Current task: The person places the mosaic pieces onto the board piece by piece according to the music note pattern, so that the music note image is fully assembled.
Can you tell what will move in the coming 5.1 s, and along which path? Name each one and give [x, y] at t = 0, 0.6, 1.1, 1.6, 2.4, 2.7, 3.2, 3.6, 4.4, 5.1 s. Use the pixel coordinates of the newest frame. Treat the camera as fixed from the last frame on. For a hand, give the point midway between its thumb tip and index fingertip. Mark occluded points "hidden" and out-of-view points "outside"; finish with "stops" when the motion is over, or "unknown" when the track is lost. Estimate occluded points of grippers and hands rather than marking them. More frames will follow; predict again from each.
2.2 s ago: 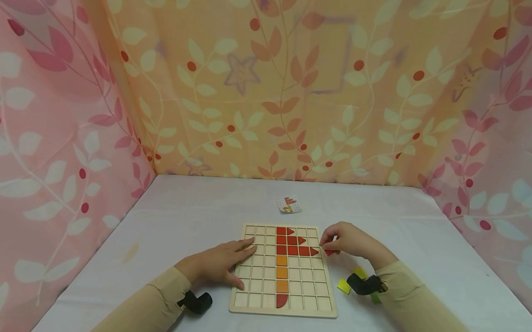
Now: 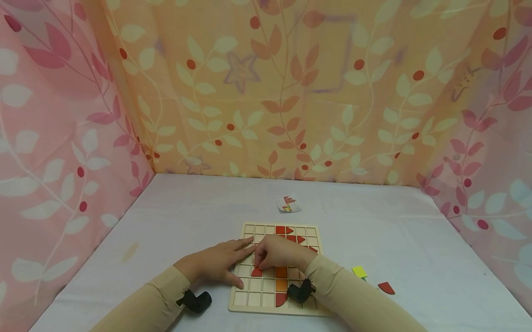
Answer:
red quarter-circle tile: [387, 288] [387, 288] [387, 288] [387, 288] [387, 288] [388, 287] [359, 263] [321, 259] [273, 267] [268, 271]
right hand: [255, 271] [263, 267] [301, 259] [344, 265] [386, 292] [389, 293] [357, 268] [321, 260] [271, 265] [264, 271]

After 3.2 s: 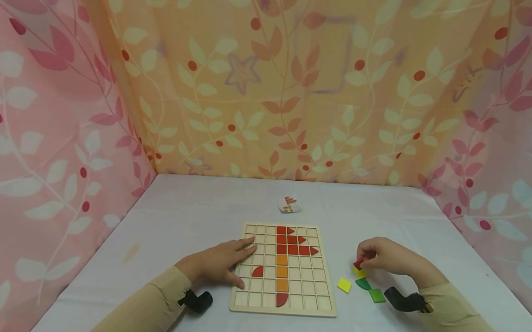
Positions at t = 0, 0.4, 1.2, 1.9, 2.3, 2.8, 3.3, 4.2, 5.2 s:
red quarter-circle tile: [359, 263] [321, 259] [274, 267] [269, 271] stops
yellow square tile: [360, 273] [360, 273] [360, 273] [360, 273] [360, 273] [360, 273] [360, 273] [359, 272] [347, 269]
right hand: [358, 268] [322, 260] [271, 265] [264, 271] [265, 273] [268, 271] [291, 258] [358, 275] [341, 266]

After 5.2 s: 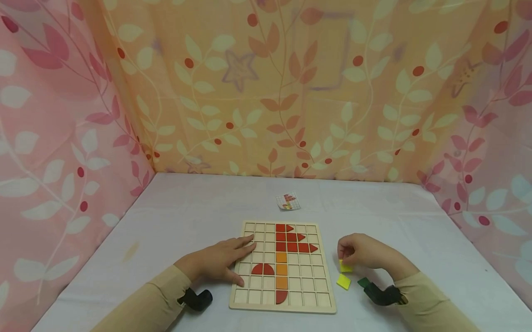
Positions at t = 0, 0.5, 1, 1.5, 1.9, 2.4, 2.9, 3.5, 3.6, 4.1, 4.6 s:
yellow square tile: [346, 267] [295, 268] [265, 271] [256, 277] [255, 281] stops
right hand: [340, 263] [294, 265] [263, 269] [253, 276] [252, 281] [254, 278] [274, 264] [329, 262] [336, 265] [344, 281] [343, 280]

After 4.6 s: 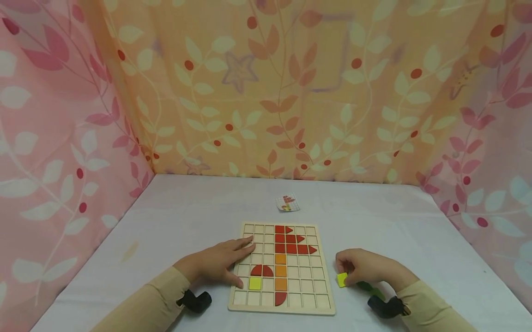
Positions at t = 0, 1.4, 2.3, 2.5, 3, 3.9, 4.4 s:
yellow square tile: [343, 279] [267, 273] [268, 283] stops
right hand: [342, 281] [268, 273] [265, 283] [266, 282] [276, 272] [351, 272] [367, 284]

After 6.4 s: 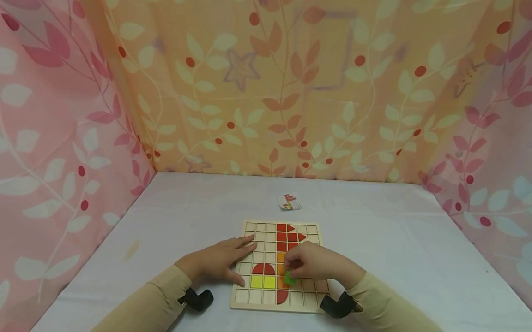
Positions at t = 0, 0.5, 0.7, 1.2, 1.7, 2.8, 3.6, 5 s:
light green square tile: [290, 279] [271, 291] [270, 296] stops
dark green quarter-circle tile: [366, 283] [366, 283] [366, 283] [366, 283] [366, 283] [366, 283] [356, 279] [271, 280]
right hand: [286, 278] [266, 290] [264, 295] [264, 298] [275, 283] [357, 276] [358, 283] [264, 278]

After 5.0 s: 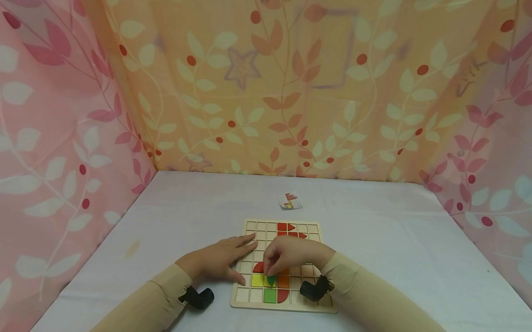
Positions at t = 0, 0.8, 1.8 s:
dark green quarter-circle tile: [272, 279] [257, 294] [257, 295]
right hand: [264, 277] [248, 292] unknown

